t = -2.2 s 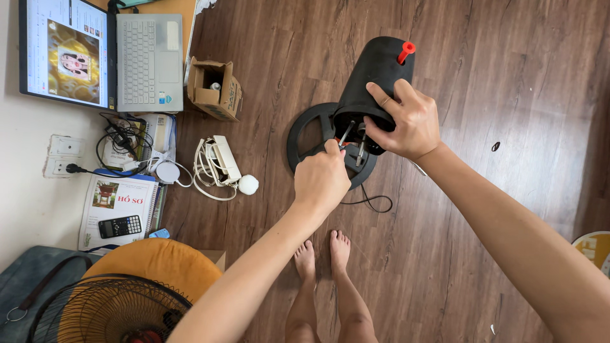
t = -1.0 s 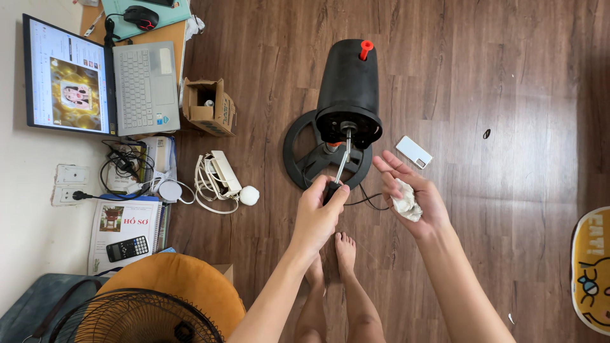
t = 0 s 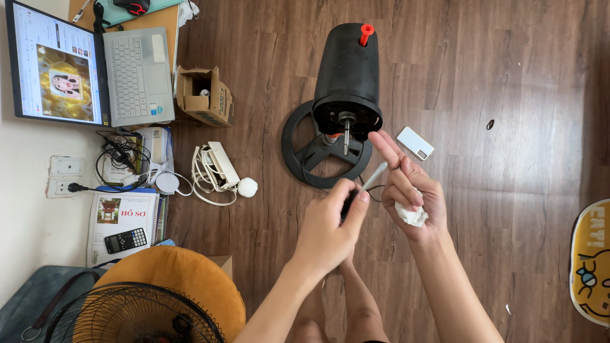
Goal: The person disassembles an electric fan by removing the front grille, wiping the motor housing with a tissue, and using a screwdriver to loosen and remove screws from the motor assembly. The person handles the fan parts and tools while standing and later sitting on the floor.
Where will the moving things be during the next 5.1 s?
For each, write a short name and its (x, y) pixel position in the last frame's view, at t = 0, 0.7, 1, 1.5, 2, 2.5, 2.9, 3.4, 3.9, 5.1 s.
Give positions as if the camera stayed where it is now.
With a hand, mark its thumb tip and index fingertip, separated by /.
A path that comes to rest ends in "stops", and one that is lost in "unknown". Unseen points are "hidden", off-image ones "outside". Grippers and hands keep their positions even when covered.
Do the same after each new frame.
black-handled screwdriver: (358, 192) (362, 202) (361, 203) (363, 204) (366, 202) (360, 195) (363, 195) (366, 176) (359, 169) (372, 148)
crumpled white tissue: (411, 212) (401, 204) (398, 206) (390, 201) (394, 208) (380, 193) (376, 187) (374, 175) (377, 171) hidden
left hand: (365, 196)/(360, 201) (372, 205)/(360, 213) (366, 210)/(351, 216) (370, 208)/(353, 220) (371, 209)/(358, 213) (366, 200)/(355, 205) (367, 196)/(355, 181) (367, 175)/(379, 137) (359, 174)/(368, 141) (367, 138)/(361, 113)
right hand: (406, 159)/(385, 137) (419, 146)/(388, 134) (413, 150)/(383, 136) (403, 158)/(382, 139) (394, 169)/(396, 138) (381, 164)/(381, 133) (379, 164)/(383, 142) (380, 147)/(384, 126) (386, 143)/(382, 132) (383, 114)/(366, 63)

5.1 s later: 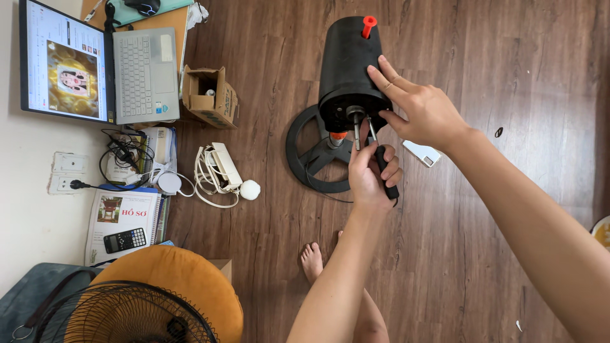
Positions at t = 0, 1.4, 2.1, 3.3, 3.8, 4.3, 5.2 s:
black-handled screwdriver: (377, 152) (347, 173) (340, 184) (375, 178) (381, 165) (377, 169) hidden
black pedestal fan with red knob: (353, 74) (369, 36) (377, 51) (361, 42) (344, 66) (338, 80) (367, 77)
left hand: (372, 143)/(366, 117) (339, 163)/(342, 142) (331, 175)/(333, 151) (368, 164)/(368, 147) (379, 149)/(395, 146) (373, 150)/(388, 144) (377, 164)/(372, 165)
right hand: (388, 118)/(371, 67) (366, 134)/(370, 123) (379, 150)/(376, 126) (336, 60)/(353, 27) (350, 61)/(364, 42) (352, 65)/(368, 45) (358, 66)/(378, 44)

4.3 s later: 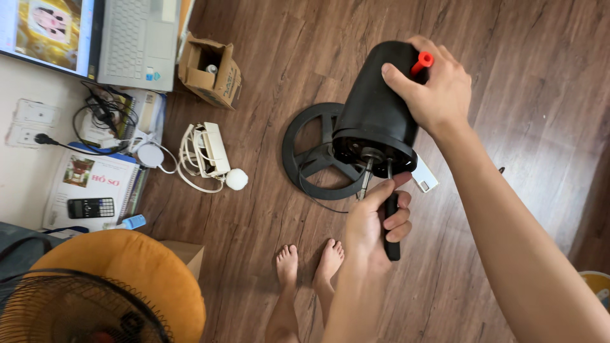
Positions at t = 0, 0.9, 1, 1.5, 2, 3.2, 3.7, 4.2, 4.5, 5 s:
black-handled screwdriver: (391, 205) hidden hidden hidden (385, 196) (376, 202) (376, 200) (382, 208) (377, 213) (383, 204)
black pedestal fan with red knob: (379, 108) (385, 111) (386, 112) (389, 115) (389, 113) (393, 119) stops
left hand: (391, 182)/(410, 177) (390, 195)/(383, 194) (379, 195)/(370, 188) (393, 190)/(376, 193) (394, 198)/(397, 182) (376, 209)/(381, 212) (380, 204)/(372, 203) (386, 211)/(376, 213) (364, 209)/(388, 217) (388, 211)/(379, 216)
right hand: (387, 70)/(411, 46) (395, 73)/(424, 48) (399, 71)/(427, 51) (407, 72)/(433, 54) (410, 71)/(432, 57) (417, 74)/(438, 61) (416, 76)/(441, 62) stops

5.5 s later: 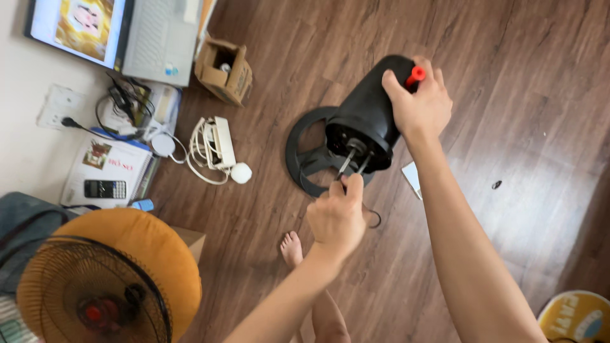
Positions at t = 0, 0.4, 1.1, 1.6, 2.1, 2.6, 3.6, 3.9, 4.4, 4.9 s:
black-handled screwdriver: (358, 172) (353, 181) (353, 173) (352, 168) (356, 157) (349, 177) (343, 179) (327, 179) (278, 184) (273, 155)
crumpled white tissue: hidden hidden hidden hidden hidden hidden (398, 169) (348, 191) (343, 173) (343, 198)
black pedestal fan with red knob: (370, 112) (370, 108) (363, 98) (365, 99) (367, 100) (364, 103) (362, 99) (362, 99) (338, 83) (324, 79)
left hand: (353, 192)/(349, 179) (348, 188)/(347, 183) (349, 177)/(352, 194) (352, 179)/(341, 172) (339, 179)/(340, 162) (341, 175)/(348, 178) (347, 185)/(348, 198) (330, 183)/(332, 193) (280, 189)/(280, 199) (276, 159)/(278, 162)
right hand: (388, 70)/(412, 58) (388, 70)/(410, 58) (378, 63)/(404, 46) (379, 60)/(404, 43) (381, 63)/(405, 50) (380, 63)/(401, 52) (417, 146)/(407, 157) (364, 158)/(353, 155) (357, 130)/(350, 135) (349, 170)/(350, 167)

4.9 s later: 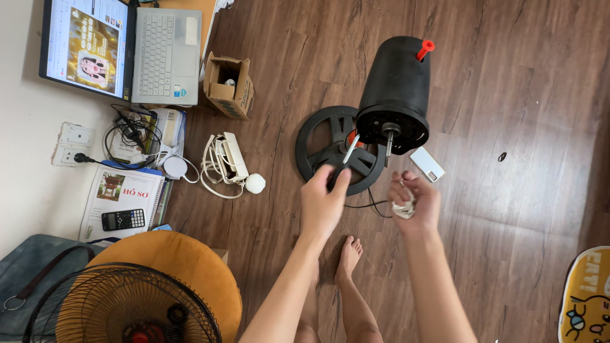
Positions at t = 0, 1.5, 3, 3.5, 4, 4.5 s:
black-handled screwdriver: (340, 169) (353, 158) (356, 156) (361, 153) (370, 151) (369, 148)
left hand: (346, 172)/(344, 176) (357, 160)/(351, 169) (349, 150)/(363, 162) (359, 151)/(363, 165) (368, 152)/(370, 168) (368, 147)/(363, 165)
right hand: (408, 180)/(409, 177) (372, 98)/(420, 68) (377, 97)/(421, 79) (407, 85)/(428, 68) (424, 146)/(419, 147) (430, 142)/(419, 154)

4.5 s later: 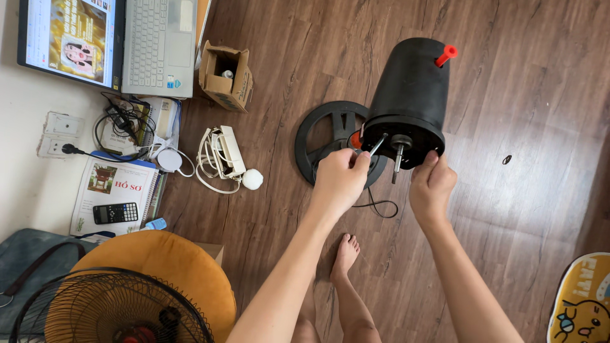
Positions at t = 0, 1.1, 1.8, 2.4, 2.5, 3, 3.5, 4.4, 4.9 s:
black-handled screwdriver: (368, 154) (368, 151) (355, 151) (348, 125) (346, 113) (357, 69) (365, 68) (352, 81) (346, 73)
black pedestal fan with red knob: (408, 102) (411, 100) (399, 91) (391, 69) (390, 57) (401, 32) (398, 27) (404, 38) (402, 44)
left hand: (366, 153)/(361, 171) (366, 149)/(357, 163) (355, 152)/(348, 159) (359, 125)/(347, 108) (353, 122)/(343, 109) (364, 79)/(348, 68) (372, 74)/(353, 71) (367, 83)/(363, 79) (364, 73)/(354, 77)
right hand: (430, 151)/(418, 162) (413, 158)/(410, 159) (406, 153)/(405, 156) (396, 126)/(397, 136) (395, 119)/(396, 125) (404, 80)/(404, 93) (403, 68)/(401, 82) (410, 78)/(402, 94) (436, 71)/(416, 77)

